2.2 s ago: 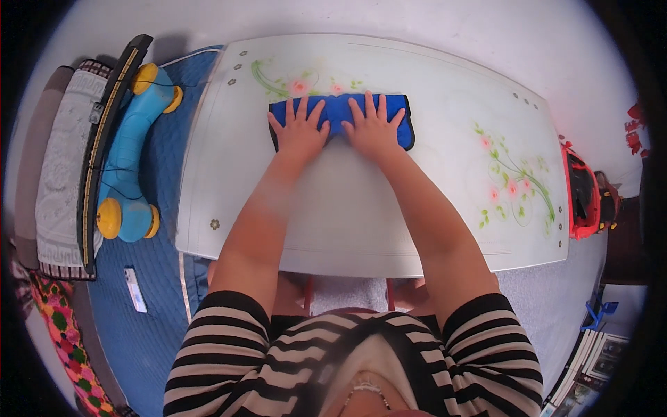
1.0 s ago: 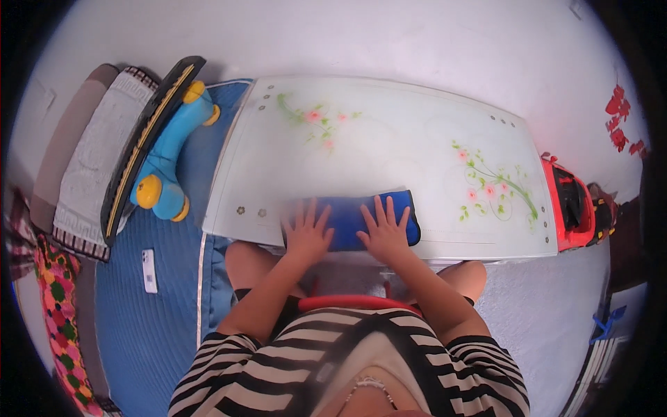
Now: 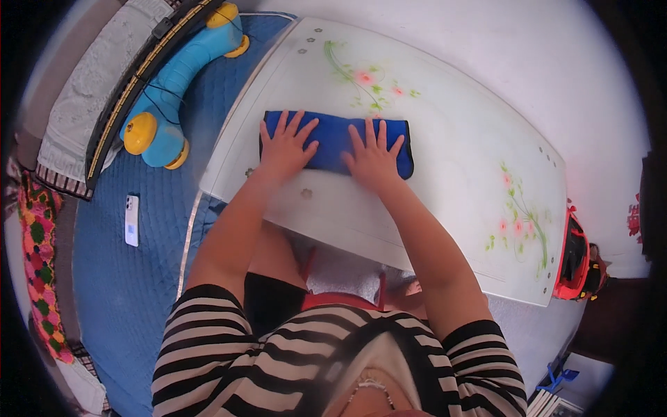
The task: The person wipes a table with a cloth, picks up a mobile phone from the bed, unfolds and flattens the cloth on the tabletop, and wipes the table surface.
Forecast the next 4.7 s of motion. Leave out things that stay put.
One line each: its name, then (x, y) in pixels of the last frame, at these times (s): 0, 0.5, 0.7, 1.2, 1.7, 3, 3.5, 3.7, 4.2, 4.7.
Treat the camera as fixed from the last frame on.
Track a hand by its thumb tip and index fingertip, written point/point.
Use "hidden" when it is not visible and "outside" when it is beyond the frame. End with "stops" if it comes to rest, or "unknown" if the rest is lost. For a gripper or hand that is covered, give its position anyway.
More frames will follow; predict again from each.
blue cloth with black trim: (335, 143) (323, 95) (326, 99) (361, 176) (381, 219) (401, 116) (398, 160) (394, 189) (389, 221) (404, 185)
left hand: (315, 144)/(314, 120) (305, 96)/(302, 78) (307, 101)/(304, 83) (339, 178)/(341, 151) (362, 212)/(369, 188) (385, 108)/(388, 91) (378, 151)/(385, 131) (373, 180)/(383, 158) (368, 213)/(379, 189) (384, 179)/(396, 157)
right hand: (345, 155)/(355, 127) (332, 100)/(341, 80) (337, 108)/(344, 87) (373, 189)/(382, 161) (394, 230)/(408, 206) (410, 118)/(422, 103) (408, 167)/(419, 146) (404, 196)/(417, 173) (397, 231)/(413, 207) (411, 191)/(427, 170)

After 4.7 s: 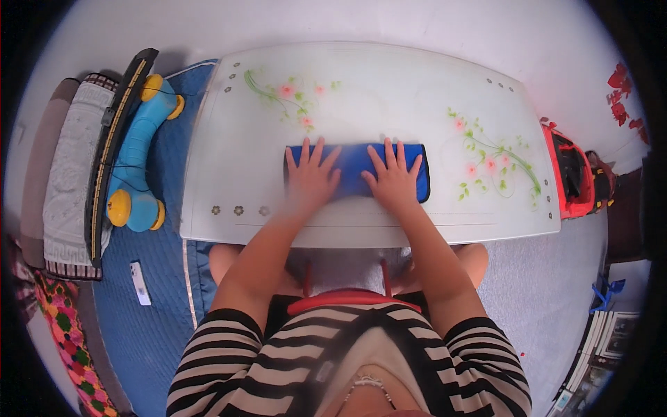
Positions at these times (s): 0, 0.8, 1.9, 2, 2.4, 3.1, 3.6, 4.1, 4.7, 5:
blue cloth with black trim: (355, 170) (354, 109) (355, 204) (355, 210) (352, 194) (344, 132) (341, 106) (347, 145) (353, 204) (355, 194)
left hand: (335, 172)/(337, 148) (336, 108)/(338, 91) (332, 203)/(333, 179) (332, 209)/(334, 184) (333, 196)/(335, 172) (330, 135)/(330, 115) (326, 109)/(323, 91) (325, 147)/(325, 125) (332, 206)/(333, 181) (334, 195)/(335, 170)
right hand: (365, 173)/(372, 148) (364, 110)/(371, 92) (365, 213)/(372, 185) (365, 220)/(372, 191) (359, 200)/(366, 172) (350, 138)/(358, 115) (349, 109)/(358, 91) (356, 154)/(363, 128) (364, 214)/(372, 186) (363, 200)/(372, 172)

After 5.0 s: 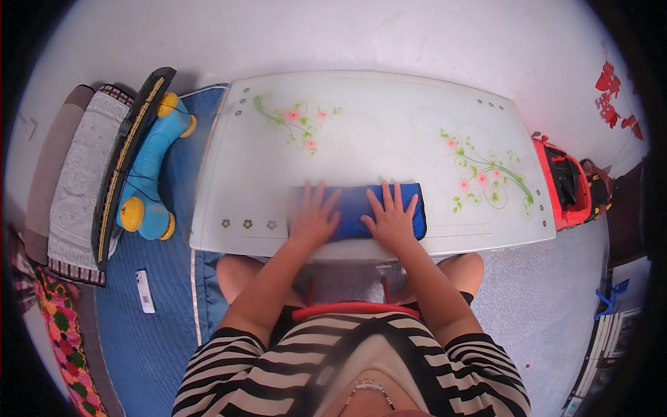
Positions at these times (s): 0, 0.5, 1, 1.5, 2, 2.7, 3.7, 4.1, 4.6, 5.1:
blue cloth with black trim: (355, 212) (354, 176) (353, 143) (352, 142) (357, 208) (358, 207) (354, 146) (353, 144) (357, 203) (357, 217)
left hand: (336, 213)/(337, 190) (337, 177)/(337, 156) (338, 143)/(337, 126) (336, 146)/(336, 129) (336, 209)/(337, 186) (338, 209)/(339, 187) (338, 148)/(337, 130) (336, 146)/(335, 128) (336, 205)/(336, 182) (337, 220)/(337, 196)
right hand: (363, 218)/(371, 191) (362, 180)/(369, 158) (360, 145)/(369, 127) (362, 148)/(369, 130) (368, 214)/(374, 188) (366, 212)/(373, 187) (362, 149)/(370, 130) (361, 150)/(368, 132) (368, 210)/(373, 184) (366, 223)/(373, 197)

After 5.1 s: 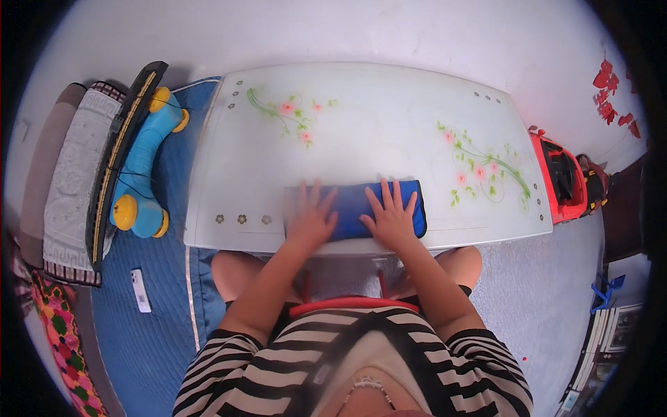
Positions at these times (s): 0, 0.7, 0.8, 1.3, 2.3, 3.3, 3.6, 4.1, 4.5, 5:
blue cloth with black trim: (353, 211) (349, 167) (350, 164) (348, 148) (285, 144) (380, 184) (367, 138) (292, 125) (305, 188) (350, 211)
left hand: (333, 213)/(333, 190) (330, 169)/(331, 148) (330, 166)/(331, 145) (328, 150)/(327, 131) (267, 158)/(259, 141) (365, 184)/(369, 162) (353, 141)/(354, 123) (278, 135)/(274, 118) (287, 195)/(282, 174) (327, 211)/(327, 187)
right hand: (363, 217)/(370, 190) (359, 172)/(365, 149) (358, 169)/(365, 147) (354, 150)/(361, 130) (290, 147)/(287, 128) (389, 192)/(396, 167) (374, 142)/(383, 124) (297, 131)/(300, 112) (313, 197)/(310, 173) (359, 220)/(362, 193)

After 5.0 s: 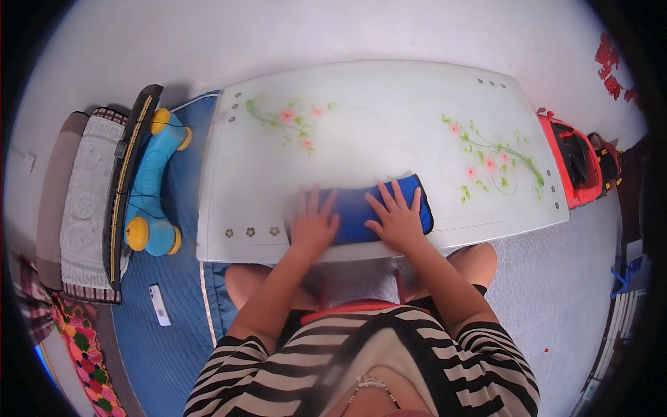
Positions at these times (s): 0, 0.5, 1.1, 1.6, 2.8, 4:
blue cloth with black trim: (357, 215) (360, 165) (362, 159) (371, 212) (340, 213) (371, 115)
left hand: (335, 216)/(333, 192) (340, 169)/(338, 147) (341, 163)/(338, 143) (341, 215)/(338, 190) (295, 212)/(292, 197) (278, 193)/(266, 178)
right hand: (368, 223)/(369, 195) (368, 169)/(372, 146) (371, 168)/(375, 144) (384, 219)/(391, 192) (357, 179)/(355, 166) (353, 116)/(357, 101)

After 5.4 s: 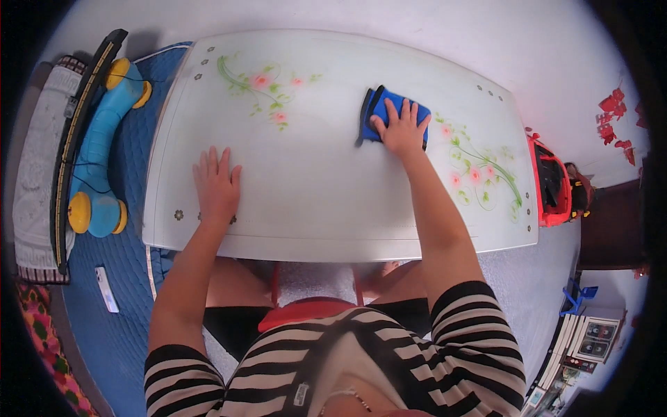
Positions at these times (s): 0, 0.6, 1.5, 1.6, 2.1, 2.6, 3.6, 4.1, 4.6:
blue cloth with black trim: (394, 118) (397, 116) (398, 192) (400, 178) (403, 115) (400, 131) (372, 157) (368, 99) (360, 134)
right hand: (373, 118)/(390, 100) (384, 117)/(394, 102) (374, 175)/(392, 156) (377, 160)/(393, 142) (384, 97)/(397, 88) (380, 118)/(391, 104) (345, 150)/(364, 123) (340, 91)/(362, 69) (335, 135)/(355, 106)

